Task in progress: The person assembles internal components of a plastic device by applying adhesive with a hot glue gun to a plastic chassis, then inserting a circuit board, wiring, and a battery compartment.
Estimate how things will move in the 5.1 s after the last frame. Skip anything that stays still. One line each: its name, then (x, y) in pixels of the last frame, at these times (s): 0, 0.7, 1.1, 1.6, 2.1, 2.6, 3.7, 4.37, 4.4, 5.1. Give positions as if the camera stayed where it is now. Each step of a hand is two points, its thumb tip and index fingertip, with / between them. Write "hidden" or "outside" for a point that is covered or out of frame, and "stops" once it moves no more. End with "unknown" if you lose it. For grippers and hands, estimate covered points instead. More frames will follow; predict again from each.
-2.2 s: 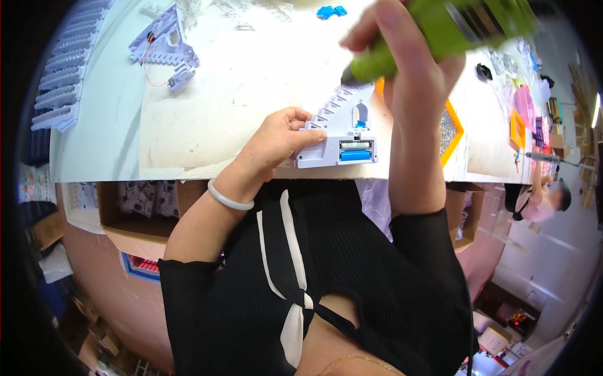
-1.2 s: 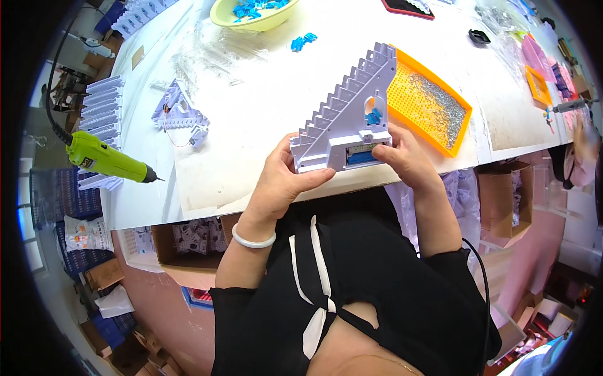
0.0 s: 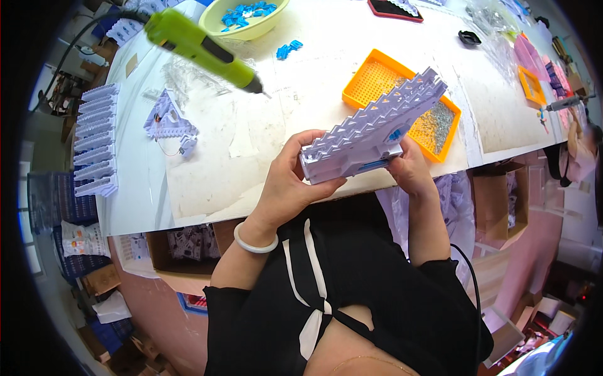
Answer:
assembled lavender toy staircase: (372, 132) (341, 122) (340, 123) (336, 124) (326, 130) (311, 137) (308, 132) (313, 131) (314, 130) (318, 130)
silver battery: hidden (358, 142) (357, 141) (353, 138) (340, 148) (334, 150) (356, 150) (366, 157) (367, 157) (369, 148)
blue battery: (373, 165) (359, 152) (357, 151) (354, 149) (341, 158) (337, 159) (331, 152) (337, 153) stops
left hand: (345, 182)/(328, 136) (324, 163)/(313, 139) (323, 159)/(315, 139) (320, 156)/(311, 139) (307, 166)/(303, 149) (310, 174)/(293, 159) (311, 171)/(291, 159) (319, 172)/(295, 160) stops
right hand: (396, 166)/(373, 125) (380, 141)/(362, 133) (375, 138)/(360, 136) (369, 141)/(365, 126) (377, 135)/(374, 118) (323, 157)/(342, 117) (341, 163)/(350, 147) (347, 157)/(356, 152) (347, 158)/(355, 153) (339, 151)/(356, 156)

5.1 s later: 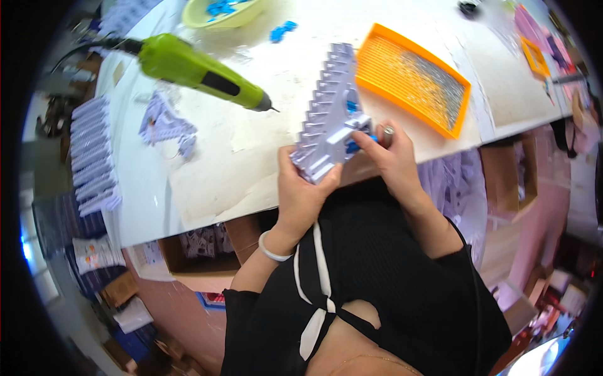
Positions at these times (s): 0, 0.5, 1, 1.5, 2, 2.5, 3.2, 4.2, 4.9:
assembled lavender toy staircase: (332, 118) (250, 200) (121, 231) (113, 204) (111, 208) (116, 202) (117, 206) (113, 200) (112, 197)
silver battery: (387, 134) (396, 117) (379, 127) (359, 140) (337, 155) (334, 123) stops
blue battery: (358, 144) (374, 115) (333, 98) (333, 99) (325, 107) stops
row of lavender toy staircases: (92, 150) (92, 150) (92, 150) (92, 150) (92, 150) (96, 155) (104, 147) stops
left hand: (339, 165)/(308, 149) (249, 234)/(230, 206) (139, 223)/(139, 240) (134, 184)/(130, 210) (131, 184)/(122, 213) (137, 180)/(122, 214) (138, 186)/(121, 216) (134, 183)/(117, 208) (134, 181)/(117, 205)
right hand: (355, 138)/(372, 142) (381, 119)/(385, 115) (348, 118)/(338, 101) (349, 113)/(344, 102) (328, 150)/(318, 143) (129, 154)/(132, 135) (127, 118)/(124, 105) (128, 101)/(120, 88) (128, 112)/(111, 115)

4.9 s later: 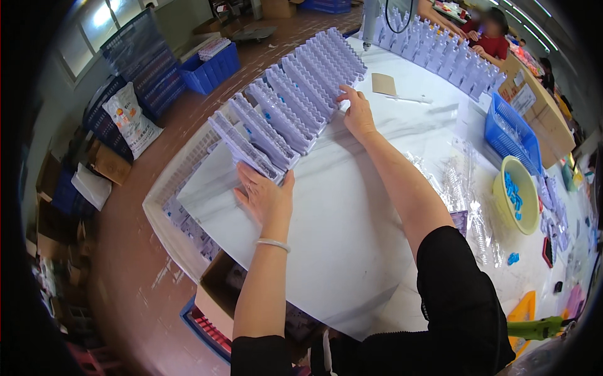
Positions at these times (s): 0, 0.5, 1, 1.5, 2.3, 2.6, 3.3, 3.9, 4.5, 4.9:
assembled lavender toy staircase: (245, 149) (245, 147) (246, 149) (251, 134) (257, 142) stops
blue battery: (506, 313) (506, 313) (506, 313) (506, 313) (506, 313) (506, 313) (500, 287) hidden hidden hidden
row of lavender toy staircases: (300, 94) (300, 92) (298, 91) (311, 86) stops
left hand: (288, 174)/(239, 164) (289, 171)/(240, 160) (292, 168)/(244, 159) (285, 143)/(252, 154) unknown
right hand: (352, 110)/(340, 87) (334, 136)/(319, 118) (303, 167)/(283, 155) (351, 230)/(329, 227) (516, 358)/(517, 352) (498, 347)/(500, 340) (496, 301)/(496, 296) (496, 307)/(501, 294) (504, 315)/(506, 313) (504, 374)/(509, 373)

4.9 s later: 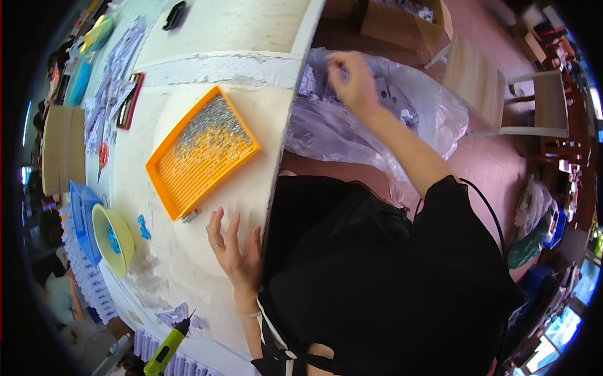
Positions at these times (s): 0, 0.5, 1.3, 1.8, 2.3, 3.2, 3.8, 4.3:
bunch of lavender plastic shells: hidden hidden hidden hidden (365, 74) outside (123, 175) (125, 164)
left hand: (254, 231)/(238, 216) (261, 217)/(241, 197) (258, 228)/(242, 202) (281, 216)/(256, 196) (277, 202)/(253, 182) (283, 192)/(258, 174) (287, 200)/(263, 181) (275, 202)/(252, 180)
right hand: (332, 71)/(332, 59) (347, 139)/(346, 134) (310, 137)/(315, 110) (315, 119)/(326, 108) (359, 99)/(369, 87) outside (116, 157)/(124, 143) (366, 72)/(366, 68)

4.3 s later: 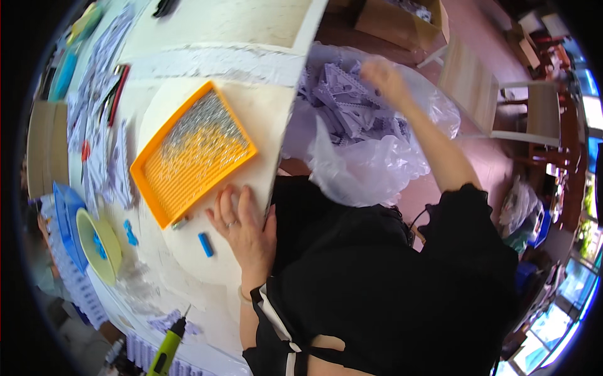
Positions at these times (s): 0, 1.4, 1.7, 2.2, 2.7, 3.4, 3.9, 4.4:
bunch of lavender plastic shells: hidden hidden hidden (411, 40) (73, 135) (89, 225) stops
lavender half shell with wiring: (168, 321) (168, 321) (168, 321) (168, 321) (168, 321) (170, 308) (191, 313) (209, 267)
left hand: (269, 210)/(246, 188) (258, 218)/(238, 195) (270, 213)/(245, 195) (276, 219)/(252, 205) (240, 278)/(224, 279) (168, 327)/(162, 329) (198, 328)/(190, 325) (219, 302)/(207, 293)
right hand: (364, 71)/(363, 67) (346, 127)/(349, 120) (358, 125)/(358, 117) (415, 68)/(414, 45) (91, 149)/(89, 138) (133, 227)/(113, 222) (214, 240)/(207, 248) (211, 246)/(201, 250)

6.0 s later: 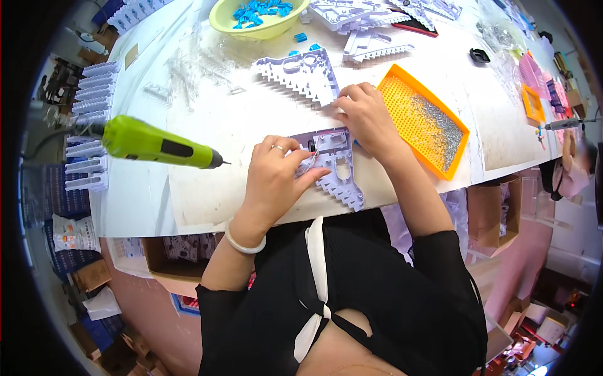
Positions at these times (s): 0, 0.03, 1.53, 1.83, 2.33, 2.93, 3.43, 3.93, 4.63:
lavender half shell with wiring: (332, 164) (331, 163) (333, 171) (335, 175) (327, 178) (337, 189) stops
small lavender motor gearbox: hidden hidden hidden hidden (294, 177) (312, 204) (358, 147) (337, 143) (314, 141)
plain lavender half shell: (303, 73) (303, 73) (317, 104) (325, 111) (318, 117) stops
left hand: (316, 170)/(307, 160) (316, 168)/(307, 157) (314, 149)/(315, 135) (313, 147)/(318, 137) (292, 199)/(281, 161) (300, 211)/(299, 154) (347, 203)/(353, 177) (330, 178)/(317, 137) (320, 166)/(309, 122)
right hand: (343, 112)/(341, 106) (340, 112)/(339, 106) (367, 149)/(368, 135) (367, 150)/(368, 135) (350, 151)/(347, 140) (325, 206)/(305, 183) (358, 155)/(361, 126) (341, 152)/(344, 134) (326, 162)/(328, 124)

